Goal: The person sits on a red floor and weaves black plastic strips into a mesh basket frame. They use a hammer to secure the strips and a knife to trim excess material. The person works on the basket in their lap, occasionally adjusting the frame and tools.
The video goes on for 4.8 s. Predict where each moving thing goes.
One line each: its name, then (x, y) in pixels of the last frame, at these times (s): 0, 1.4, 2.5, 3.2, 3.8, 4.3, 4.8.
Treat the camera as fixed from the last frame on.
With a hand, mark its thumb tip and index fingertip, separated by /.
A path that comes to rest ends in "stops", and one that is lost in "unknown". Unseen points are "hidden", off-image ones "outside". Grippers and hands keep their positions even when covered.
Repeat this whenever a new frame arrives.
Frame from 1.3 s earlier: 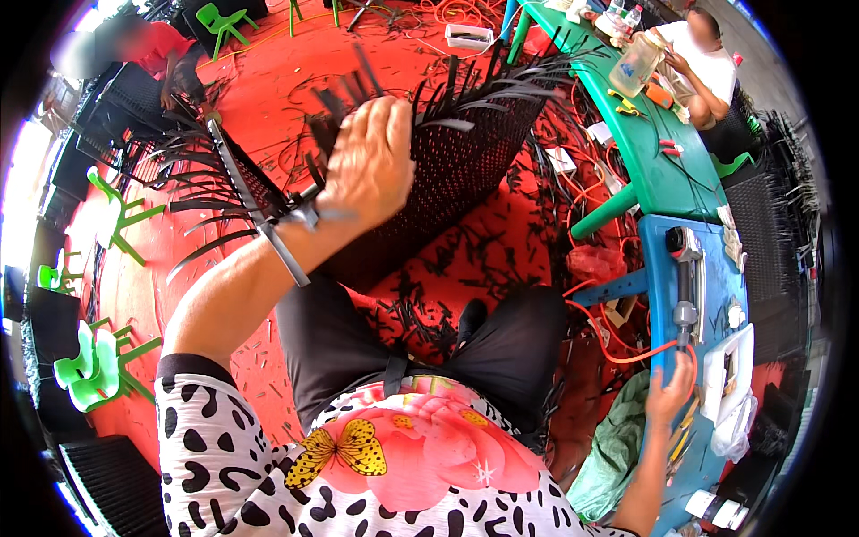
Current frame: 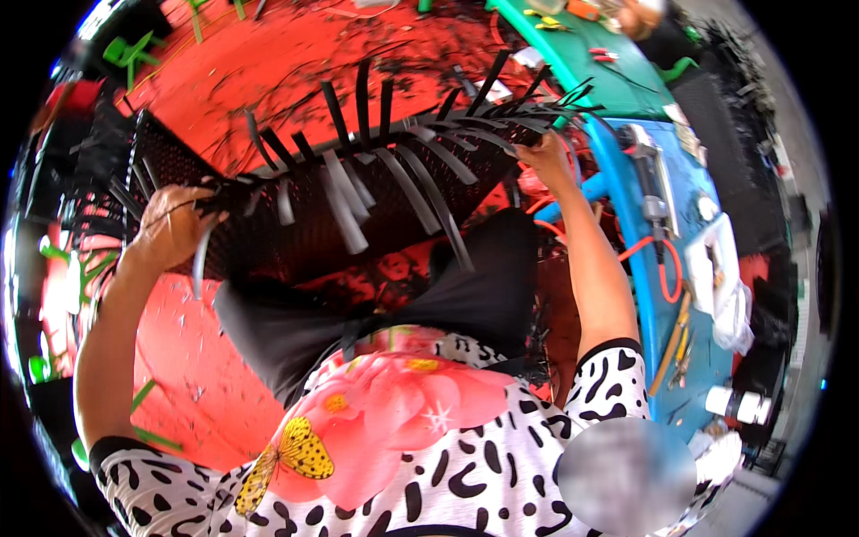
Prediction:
black woven basket frame: (342, 195) (227, 289) (232, 287) (227, 286) (233, 250) (324, 201) (340, 203)
left hand: (213, 222)/(196, 219) (196, 305)/(186, 296) (201, 310)/(186, 292) (196, 308)/(184, 288) (189, 265)/(172, 240) (178, 236)/(168, 202) (223, 322)/(199, 294)
right hand: (507, 147)/(515, 129) (505, 204)/(503, 190) (521, 217)/(518, 209) (512, 196)/(507, 192) (509, 153)/(512, 123) (473, 144)/(477, 126) (484, 125)/(489, 114)

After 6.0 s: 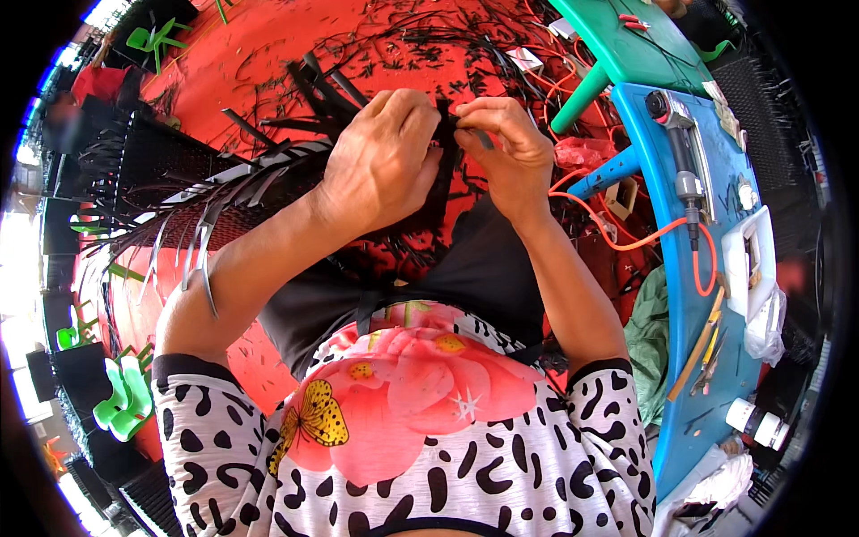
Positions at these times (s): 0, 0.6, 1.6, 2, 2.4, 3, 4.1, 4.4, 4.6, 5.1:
black woven basket frame: (255, 199) (242, 188) (402, 194) (247, 183) (243, 186) (243, 192) stops
metal weaving knife with pink cloth tie: hidden hidden (705, 367) (742, 343) (541, 175) (524, 160) (504, 161) (492, 171) (503, 164) (525, 124)
left hand: (426, 148)/(434, 122) (426, 120)/(431, 110) (403, 117)/(420, 113) (410, 131)/(431, 102) (420, 128)/(443, 90) (423, 126)/(443, 94) stops
right hand: (456, 134)/(461, 123) (480, 148)/(472, 138) (717, 354)/(720, 356) (735, 350)/(747, 347) (581, 221)/(568, 182) (551, 183)/(526, 151) (535, 192)/(508, 159) (513, 200)/(495, 161) (531, 194)/(506, 155) (558, 131)/(525, 124)

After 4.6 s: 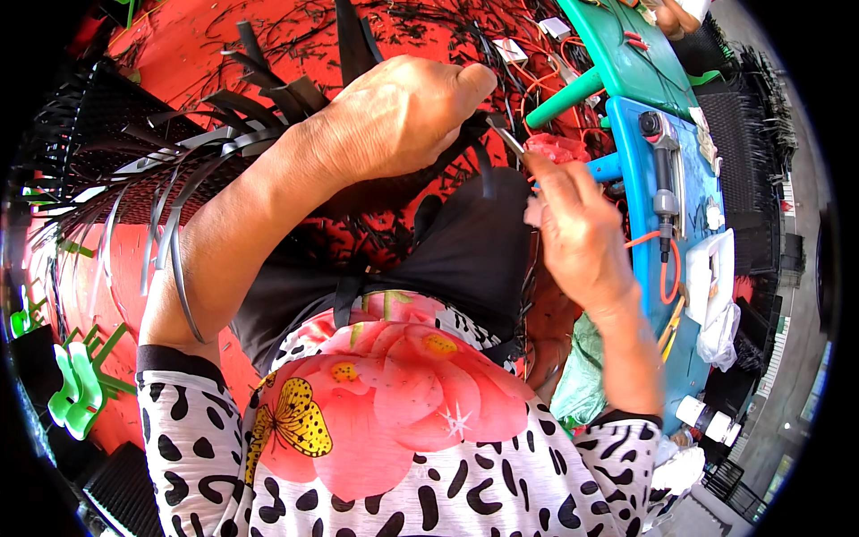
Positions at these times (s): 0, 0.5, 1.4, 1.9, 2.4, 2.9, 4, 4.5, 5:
black woven basket frame: (221, 161) (218, 168) (245, 140) (262, 138) (258, 137) (327, 159) (325, 168) stops
metal weaving knife with pink cloth tie: (532, 168) (566, 134) (520, 199) (511, 195) (504, 175) (456, 188) (498, 170) (473, 177) (477, 171)
left hand: (451, 112)/(479, 83) (448, 107)/(478, 84) (443, 114)/(487, 82) (430, 112)/(474, 85) (429, 102)/(452, 96) (429, 99)/(449, 100) (436, 104)/(450, 105) (435, 106)/(452, 104) (452, 97)/(457, 98)
right hand: (546, 200)/(532, 158) (590, 146)/(556, 130) (530, 203)/(502, 172) (509, 215)/(493, 161) (510, 203)/(505, 150) (453, 208)/(458, 164) (505, 200)/(494, 149) (475, 195)/(471, 154) (479, 183)/(470, 144)

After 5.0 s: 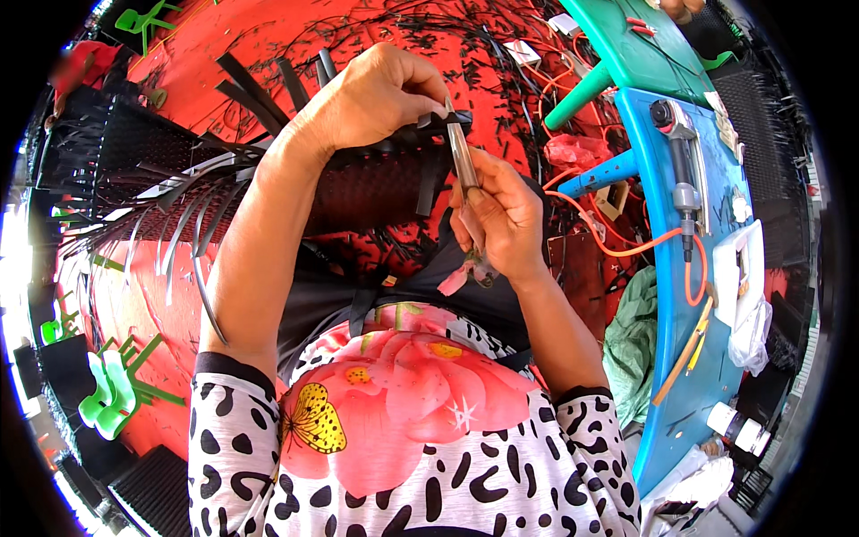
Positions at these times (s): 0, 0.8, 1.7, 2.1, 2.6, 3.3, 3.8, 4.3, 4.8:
black woven basket frame: (329, 188) (245, 200) (251, 195) (255, 189) (257, 187) (267, 184) (255, 190) (254, 202) (327, 202)
metal weaving knife with pink cloth tie: (467, 181) (389, 243) (364, 246) (370, 245) (376, 243) (377, 246) (390, 252) (405, 267) (447, 216)
left hand: (436, 111)/(442, 110) (451, 103)/(454, 94) (452, 110)/(452, 103) (450, 110)/(455, 103) (455, 106)/(455, 99) (458, 113)/(454, 103) (458, 121)/(442, 105) (452, 149)/(456, 135) (416, 102)/(425, 103)
right hand: (472, 193)/(459, 155) (445, 128)/(439, 106) (438, 171)/(441, 166) (456, 178)/(456, 170) (474, 144)/(480, 133) (469, 139)/(496, 108) (469, 138)/(489, 136) (470, 145)/(488, 140) (452, 188)/(442, 181)

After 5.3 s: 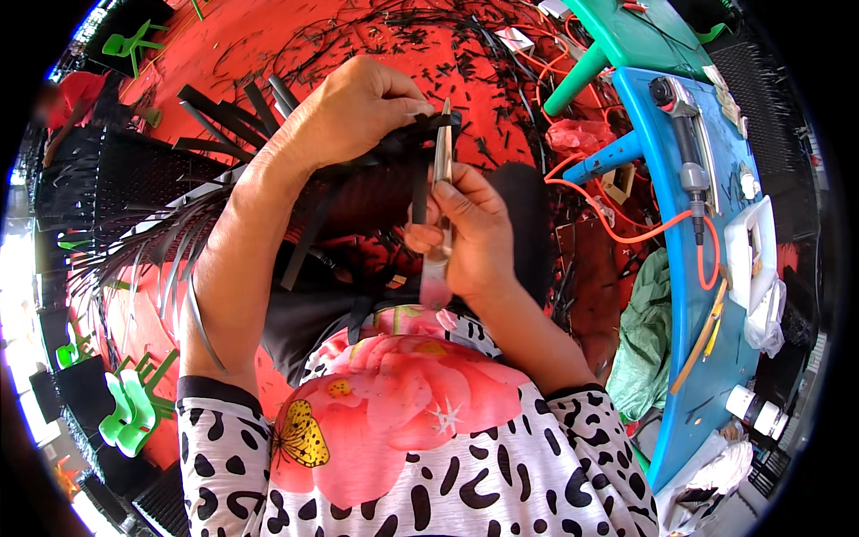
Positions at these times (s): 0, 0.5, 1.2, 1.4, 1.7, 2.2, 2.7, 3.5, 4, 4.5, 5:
black woven basket frame: (322, 199) (319, 199) (322, 200) (324, 201) (325, 198) (340, 187) (322, 202) stops
metal weaving knife with pink cloth tie: (440, 195) (469, 183) (470, 200) (474, 206) (491, 223) (704, 343) (692, 330) stops
left hand: (418, 111)/(415, 113) (420, 115)/(421, 116) (427, 121)/(430, 119) (428, 119)/(430, 120) (427, 116)/(425, 117) (415, 113)/(409, 115) (433, 114)/(430, 114) stops
right hand: (443, 185)/(431, 176) (460, 180)/(446, 177) (465, 188)/(447, 186) (466, 193)/(448, 193) (495, 215)/(479, 212) (720, 302)/(727, 294) (451, 146)/(451, 114) (457, 147)/(458, 158) (458, 143)/(459, 155) (460, 141)/(468, 151) (455, 144)/(463, 160)

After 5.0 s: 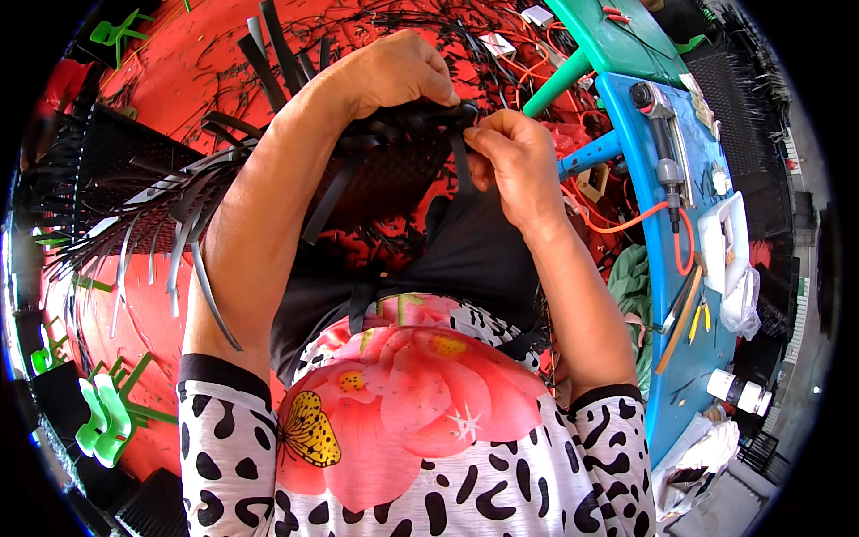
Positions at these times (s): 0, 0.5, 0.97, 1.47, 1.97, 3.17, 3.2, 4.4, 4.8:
left hand: (451, 99)/(447, 99) (446, 96)/(444, 98) (433, 93)/(430, 94) (438, 93)/(438, 95) (443, 98)/(438, 97) (451, 102)/(448, 102) stops
right hand: (468, 128)/(473, 144) (499, 96)/(500, 109) (495, 79)/(493, 98) (496, 85)/(490, 95) (497, 88)/(491, 96) (494, 132)/(489, 135) (493, 134)/(488, 137) (495, 115)/(492, 117) (482, 118)/(479, 119)

